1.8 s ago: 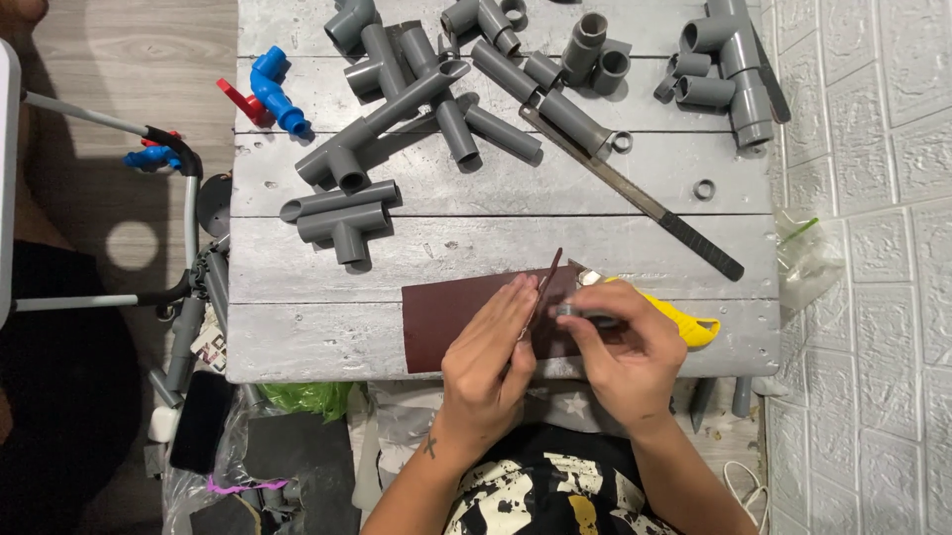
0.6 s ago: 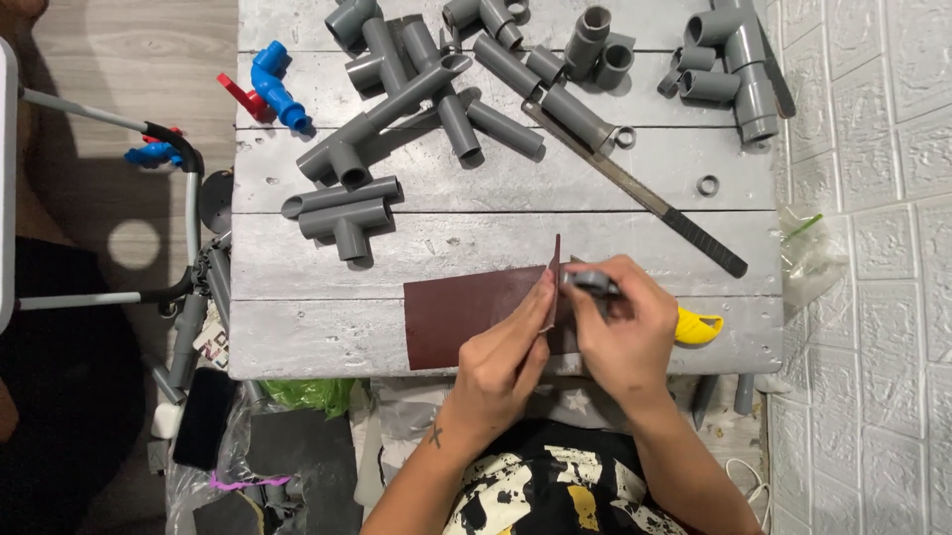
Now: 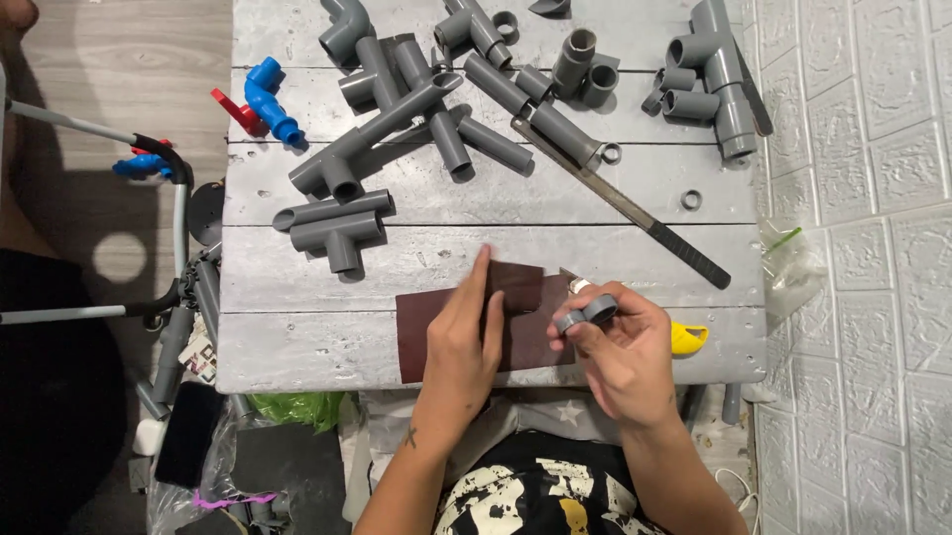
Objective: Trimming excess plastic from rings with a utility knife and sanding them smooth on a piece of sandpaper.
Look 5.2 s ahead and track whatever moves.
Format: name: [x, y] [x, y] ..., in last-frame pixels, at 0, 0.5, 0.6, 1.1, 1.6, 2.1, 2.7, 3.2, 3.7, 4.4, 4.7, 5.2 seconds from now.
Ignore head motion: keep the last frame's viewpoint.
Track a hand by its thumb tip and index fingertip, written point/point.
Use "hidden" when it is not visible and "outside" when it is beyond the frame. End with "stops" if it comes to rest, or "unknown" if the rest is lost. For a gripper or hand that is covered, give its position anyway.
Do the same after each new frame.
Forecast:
cluster of gray plastic rings: [586, 314] [550, 330] [544, 342] [515, 380] [528, 454] [503, 402] [504, 403] [504, 404] [493, 372] [487, 357] stops
small maroon sandpaper piece: [513, 287] [505, 270] [505, 270] [505, 270] [503, 257] [544, 278] [512, 402] [587, 348] [555, 337] [516, 353] [513, 344] [545, 313]
left hand: [498, 294]/[487, 245] [541, 372]/[530, 304] [548, 366]/[528, 307] [526, 404]/[517, 353] [532, 478]/[525, 414] [533, 415]/[509, 378] [507, 419]/[517, 412] [486, 381]/[508, 365] [488, 361]/[498, 341] [503, 361]/[478, 346] stops
right hand: [566, 322]/[573, 315] [525, 343]/[559, 326] [523, 356]/[553, 341] [510, 306]/[509, 260] [519, 287]/[514, 257] [579, 292]/[589, 290] [539, 410]/[529, 405] [607, 391]/[596, 355] [583, 376]/[583, 333] [553, 397]/[538, 343] [544, 389]/[532, 330] [572, 358]/[570, 299]

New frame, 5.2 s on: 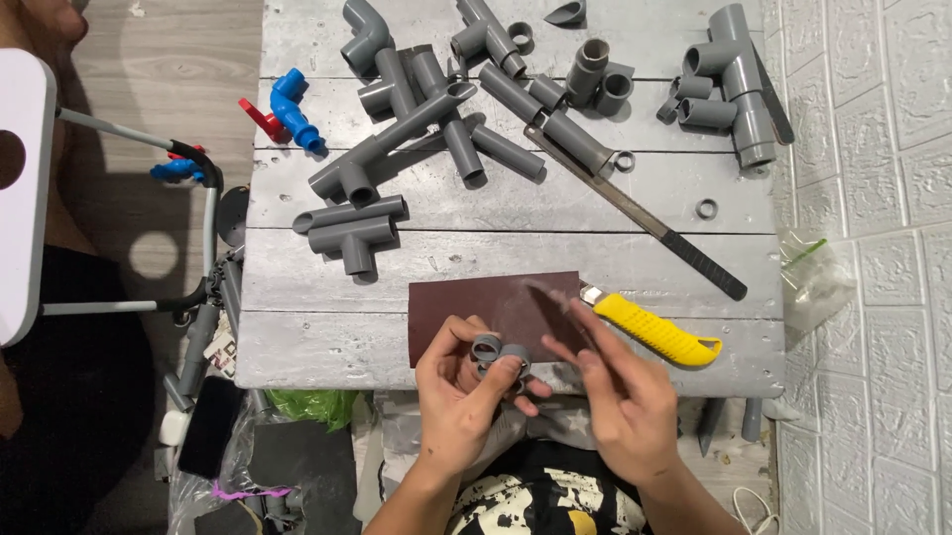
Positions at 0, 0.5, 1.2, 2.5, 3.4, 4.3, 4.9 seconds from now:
cluster of gray plastic rings: [500, 361] [504, 363] [501, 363] [509, 373] [502, 377] [488, 367] [506, 389]
small maroon sandpaper piece: [550, 315] [523, 346] [531, 342] [541, 343] [518, 354] [517, 356] [531, 364]
left hand: [513, 361]/[492, 350] [519, 361]/[497, 350] [516, 366]/[493, 349] [517, 380]/[523, 340] [518, 380]/[497, 353] [495, 364]/[487, 340] [509, 387]/[508, 362]
right hand: [581, 362]/[579, 305] [559, 380]/[534, 338] [568, 373]/[549, 332] [548, 383]/[536, 336] [539, 391]/[526, 341] [542, 407]/[518, 344] [553, 387]/[530, 340]

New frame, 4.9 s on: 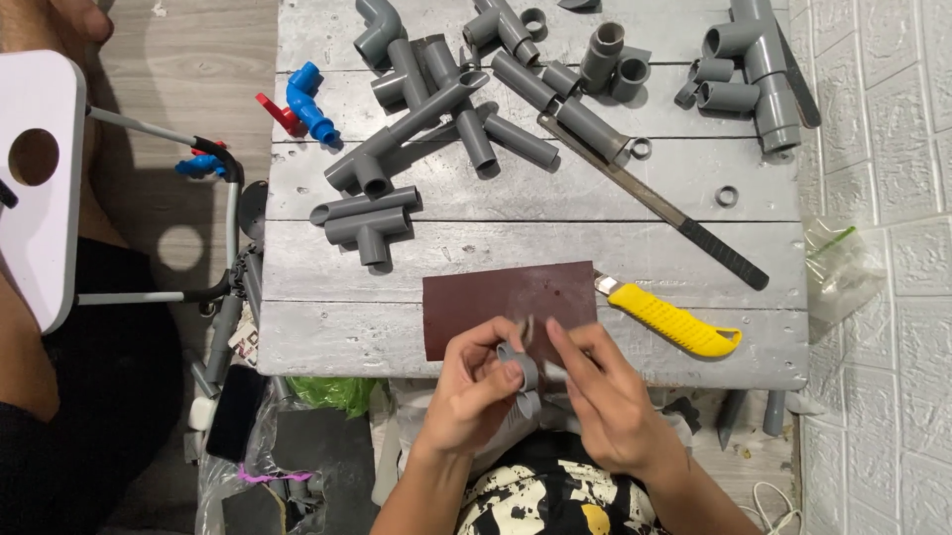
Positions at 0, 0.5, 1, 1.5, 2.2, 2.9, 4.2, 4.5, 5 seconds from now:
cluster of gray plastic rings: [519, 377] [526, 390] [529, 364] [531, 356] [510, 344] [540, 316] [529, 376] [527, 377] [516, 393]
small maroon sandpaper piece: [544, 354] [551, 351] [540, 392] [567, 360] [588, 341] [563, 322] [550, 387] [544, 395] [546, 411]
left hand: [522, 376]/[521, 351] [523, 374]/[538, 362] [527, 360]/[535, 354] [519, 347]/[538, 322] [538, 367]/[543, 325] [567, 338]/[574, 341] [571, 440]/[563, 360] [578, 429]/[565, 368] [562, 441]/[557, 385]
right hand: [567, 377]/[544, 329] [572, 377]/[541, 339] [558, 396]/[531, 384] [572, 382]/[561, 341] [579, 351]/[592, 340] [561, 346]/[553, 357] [572, 402]/[550, 382] [556, 410]/[544, 383] [562, 416]/[548, 401]

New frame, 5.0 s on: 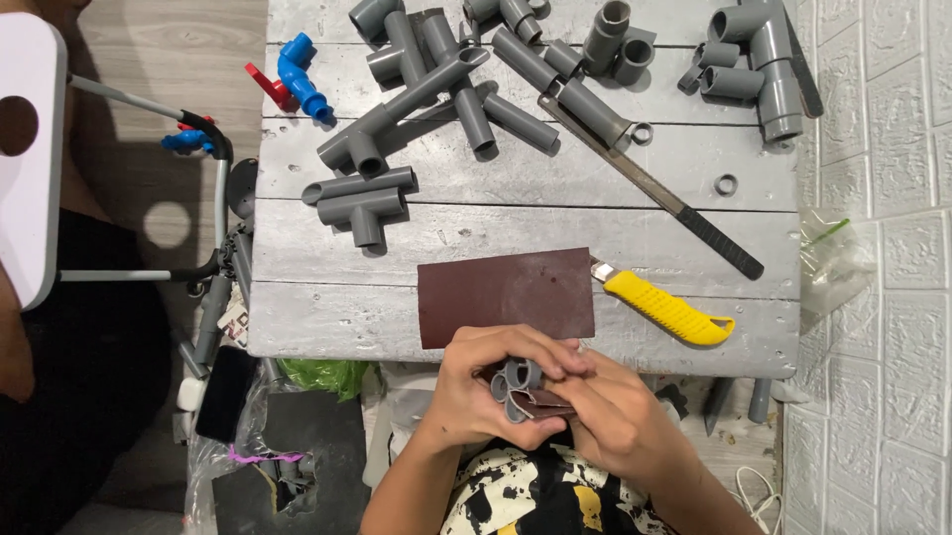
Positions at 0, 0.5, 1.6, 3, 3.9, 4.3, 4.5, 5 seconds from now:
cluster of gray plastic rings: [515, 386] [516, 386] [504, 392] [508, 385] [514, 378] [509, 364] [474, 332] [514, 336]
small maroon sandpaper piece: [541, 404] [544, 416] [529, 425] [548, 383] [557, 375] [563, 364] [639, 350] [635, 326]
left hand: [559, 435]/[556, 379] [568, 444]/[562, 376] [553, 459]/[540, 386] [565, 442]/[541, 365] [581, 423]/[550, 354] [553, 418]/[543, 341] [409, 327]/[494, 321] [484, 323]/[519, 320]
right hand: [557, 409]/[544, 394] [554, 426]/[542, 392] [523, 423]/[520, 388] [540, 369]/[546, 358] [554, 357]/[560, 353] [577, 359]/[568, 338] [616, 354]/[608, 338] [618, 343]/[619, 312]

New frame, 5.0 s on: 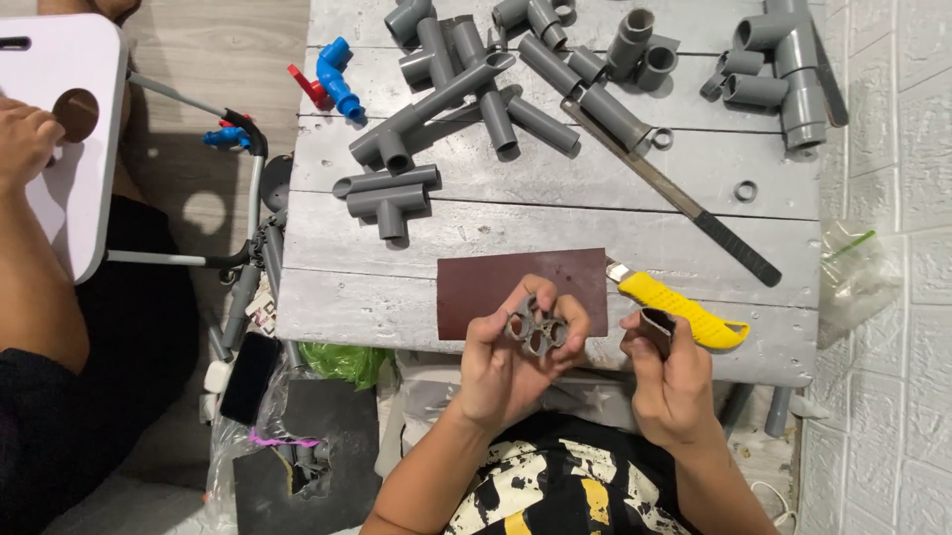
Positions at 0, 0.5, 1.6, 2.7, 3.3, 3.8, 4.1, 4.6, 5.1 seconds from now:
cluster of gray plastic rings: [537, 327] [578, 336] [575, 355] [558, 358] [549, 348] [549, 330] [549, 336] [548, 339] [560, 336]
small maroon sandpaper piece: [657, 328] [667, 326] [616, 353] [615, 355] [591, 334] [608, 307] [590, 326] [595, 343] [607, 344]
left hand: [508, 313]/[543, 311] [589, 340]/[576, 312] [580, 348]/[596, 333] [561, 352]/[557, 335] [552, 339]/[545, 322] [542, 307]/[549, 308] [547, 310]/[568, 315] [544, 323]/[570, 307] [556, 320]/[583, 316]
right hand: [640, 345]/[642, 314] [667, 346]/[636, 300] [612, 365]/[605, 354] [631, 358]/[608, 350] [604, 341]/[578, 322] [624, 330]/[609, 284] [594, 338]/[580, 318] [581, 349]/[566, 336] [600, 348]/[578, 335]

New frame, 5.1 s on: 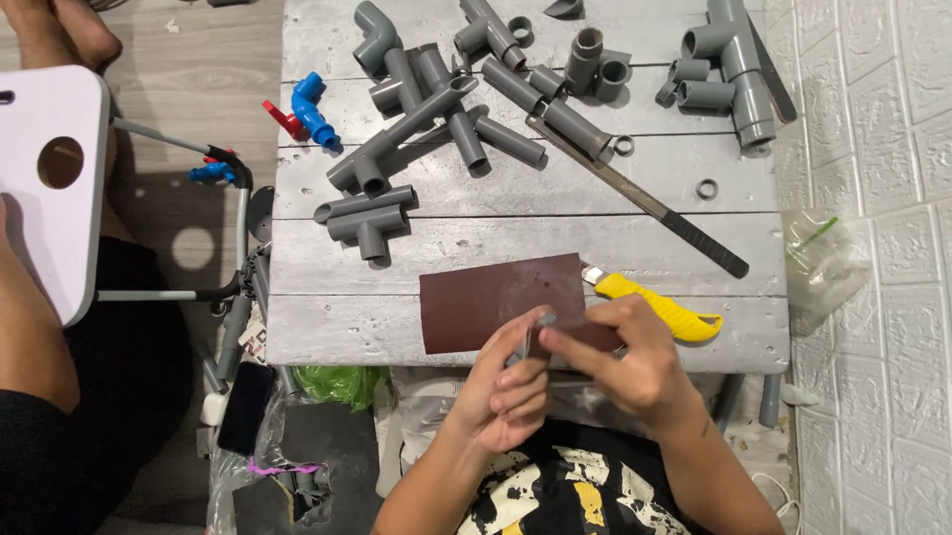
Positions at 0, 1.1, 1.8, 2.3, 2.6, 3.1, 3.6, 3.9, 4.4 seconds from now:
cluster of gray plastic rings: [530, 337] [532, 329] [531, 336] [535, 352] [501, 346] [508, 344] [513, 327] [529, 352] [543, 334]
small maroon sandpaper piece: [574, 340] [567, 351] [552, 354] [556, 376] [600, 361] [523, 367] [608, 350] [602, 351] [628, 308]
left hand: [525, 322]/[549, 315] [523, 321]/[535, 311] [524, 323]/[551, 311] [526, 338]/[557, 326] [492, 331]/[514, 321] [501, 330]/[525, 324] [514, 314]/[527, 294] [530, 328]/[538, 310] [525, 361]/[535, 282]
right hand: [569, 344]/[545, 334] [574, 360]/[580, 325] [556, 333]/[542, 346] [546, 361]/[542, 357] [582, 349]/[581, 351] [517, 362]/[525, 359] [581, 347]/[576, 345] [559, 347]/[577, 349] [572, 349]/[597, 340]

